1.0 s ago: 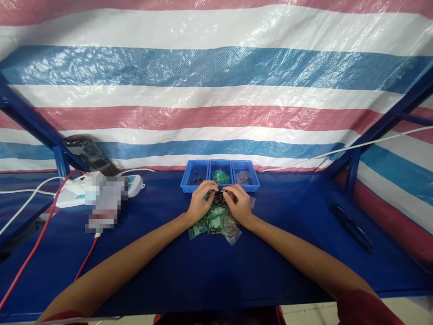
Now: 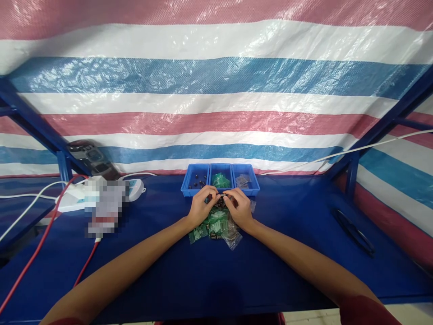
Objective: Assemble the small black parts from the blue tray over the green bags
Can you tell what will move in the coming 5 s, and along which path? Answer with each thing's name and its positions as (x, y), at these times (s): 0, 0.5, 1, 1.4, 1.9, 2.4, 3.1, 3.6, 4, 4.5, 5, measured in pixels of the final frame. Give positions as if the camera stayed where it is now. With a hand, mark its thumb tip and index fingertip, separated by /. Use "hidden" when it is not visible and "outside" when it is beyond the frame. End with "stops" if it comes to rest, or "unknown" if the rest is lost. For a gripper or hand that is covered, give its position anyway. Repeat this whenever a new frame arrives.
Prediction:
left hand: (219, 196)/(215, 201) (216, 195)/(218, 195) (215, 196)/(219, 197) (218, 197)/(221, 192) (220, 198)/(223, 194) (221, 198)/(224, 193) (221, 198)/(222, 196) stops

